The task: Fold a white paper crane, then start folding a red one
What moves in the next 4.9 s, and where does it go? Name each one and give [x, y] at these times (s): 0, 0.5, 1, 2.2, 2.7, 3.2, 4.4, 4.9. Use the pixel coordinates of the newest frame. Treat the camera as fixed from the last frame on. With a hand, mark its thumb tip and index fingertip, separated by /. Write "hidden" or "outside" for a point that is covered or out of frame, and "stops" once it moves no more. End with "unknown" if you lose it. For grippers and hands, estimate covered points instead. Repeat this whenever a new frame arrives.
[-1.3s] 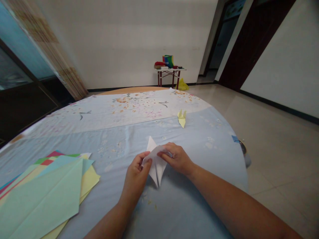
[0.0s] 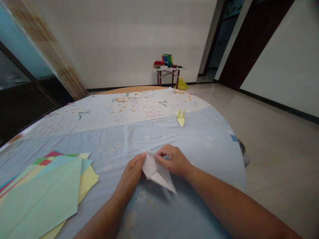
white folded origami paper: [157, 171] [156, 172] [158, 174] [151, 168] [148, 170] [149, 171] [151, 175] [152, 178]
left hand: [148, 155]/[153, 158] [151, 155]/[153, 154] [150, 155]/[149, 152] [144, 153]/[143, 150] [142, 153]/[135, 149] [154, 162]/[140, 148] [152, 157]/[151, 153] [155, 161]/[153, 164]
right hand: [158, 158]/[156, 161] [158, 159]/[156, 159] [157, 159]/[156, 161] [157, 155]/[155, 156] [156, 160]/[154, 159] [155, 162]/[153, 160] [155, 167]/[157, 164] [156, 157]/[157, 155]

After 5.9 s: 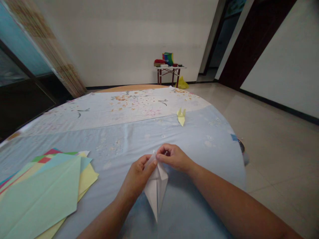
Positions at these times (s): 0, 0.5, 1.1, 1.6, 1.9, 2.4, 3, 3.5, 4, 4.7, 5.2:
white folded origami paper: [156, 180] [156, 178] [156, 181] [155, 183] [154, 179] [146, 165] [147, 165] [146, 166] stops
left hand: [158, 162]/[159, 159] [154, 156]/[158, 155] [162, 166]/[158, 158] [160, 170]/[159, 162] [158, 166]/[155, 158] [147, 154]/[144, 151] [152, 159]/[142, 147] [150, 162]/[138, 147] [150, 160]/[136, 145] [146, 155]/[143, 154] [145, 155]/[143, 154]
right hand: [157, 157]/[158, 158] [158, 157]/[158, 157] [157, 157]/[158, 158] [157, 158]/[158, 158] [160, 147]/[160, 149] [152, 161]/[156, 162] [151, 168]/[145, 155] [148, 178]/[145, 154] [153, 159]/[148, 161] [153, 160]/[150, 163] [154, 158]/[149, 164]

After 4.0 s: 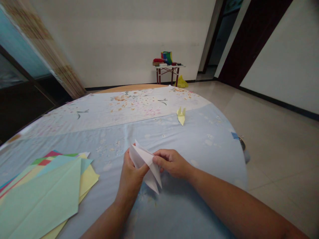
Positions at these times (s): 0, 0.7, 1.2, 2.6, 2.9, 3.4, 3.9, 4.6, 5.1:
white folded origami paper: [147, 166] [146, 167] [145, 168] [150, 170] [151, 170] [152, 173] [155, 177] [156, 178] [155, 180]
left hand: [151, 160]/[136, 146] [146, 155]/[143, 155] [145, 155]/[144, 155] [146, 153]/[147, 156] [145, 153]/[149, 156] [146, 153]/[151, 157] [149, 156]/[155, 158] [152, 156]/[154, 154] [149, 155]/[151, 159]
right hand: [153, 159]/[149, 161] [154, 161]/[151, 163] [154, 159]/[150, 165] [153, 161]/[158, 164] [153, 159]/[157, 163] [154, 158]/[156, 162] [155, 156]/[158, 161] [154, 157]/[158, 162] [153, 160]/[157, 164]

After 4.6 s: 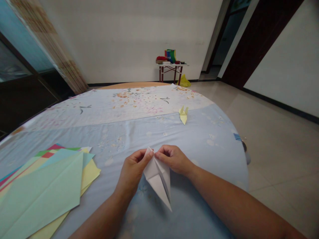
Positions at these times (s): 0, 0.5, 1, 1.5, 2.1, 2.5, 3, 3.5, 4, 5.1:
white folded origami paper: [158, 175] [156, 177] [153, 175] [153, 173] [153, 160] stops
left hand: [154, 153]/[155, 151] [151, 152]/[153, 156] [146, 149]/[147, 155] [147, 149]/[148, 154] [169, 185]/[167, 175] [169, 190]/[167, 174] [167, 189]/[166, 173] [168, 187]/[166, 173] [168, 187]/[166, 173] [168, 187]/[164, 169]
right hand: [156, 154]/[159, 159] [155, 157]/[158, 161] [154, 160]/[158, 163] [154, 162]/[159, 164] [158, 158]/[163, 160] [158, 156]/[161, 152] [157, 155]/[161, 155] [157, 152]/[159, 154] stops

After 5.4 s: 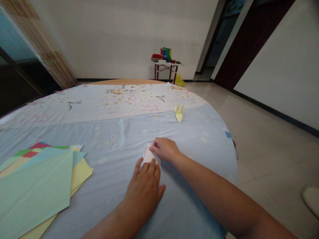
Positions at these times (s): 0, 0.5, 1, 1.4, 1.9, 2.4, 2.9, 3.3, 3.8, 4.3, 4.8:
white folded origami paper: [151, 158] [150, 157] [152, 156] [151, 156] [152, 159] [151, 156] [151, 163] [154, 165] [152, 165] [155, 168] [154, 158]
left hand: [164, 183]/[160, 167] [164, 184]/[160, 167] [164, 181]/[161, 166] [166, 189]/[164, 168] [159, 193]/[164, 173] [160, 197]/[165, 170] [161, 231]/[165, 194] [153, 165]/[152, 155] [144, 156]/[143, 152] [150, 162]/[148, 161] [142, 147]/[146, 149]
right hand: [151, 148]/[155, 148] [151, 137]/[154, 139] [153, 143]/[157, 144] [156, 159]/[159, 155] [156, 159]/[159, 155] [156, 159]/[159, 155] [156, 159]/[159, 155] [157, 159]/[156, 152] [155, 158]/[155, 149] [153, 159]/[151, 151] [156, 147]/[156, 135]

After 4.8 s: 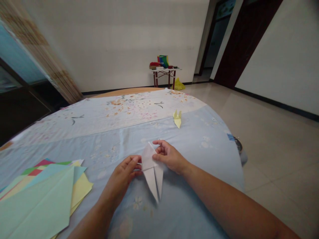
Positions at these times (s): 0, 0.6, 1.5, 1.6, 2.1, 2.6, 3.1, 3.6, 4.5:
white folded origami paper: [153, 169] [149, 167] [148, 169] [148, 170] [148, 170] [153, 163] [154, 165] [153, 165] [152, 180]
left hand: [139, 159]/[144, 160] [147, 163]/[146, 164] [145, 166]/[142, 171] [145, 167]/[144, 170] [146, 168]/[146, 172] [136, 156]/[146, 163] [146, 162]/[147, 168] [150, 164]/[150, 168] [153, 171]/[154, 172]
right hand: [153, 158]/[154, 144] [153, 159]/[154, 143] [153, 159]/[152, 147] [154, 159]/[152, 147] [153, 160]/[151, 149] [156, 151]/[158, 142] [155, 153]/[156, 143] [155, 153]/[156, 143] [152, 168]/[151, 166]

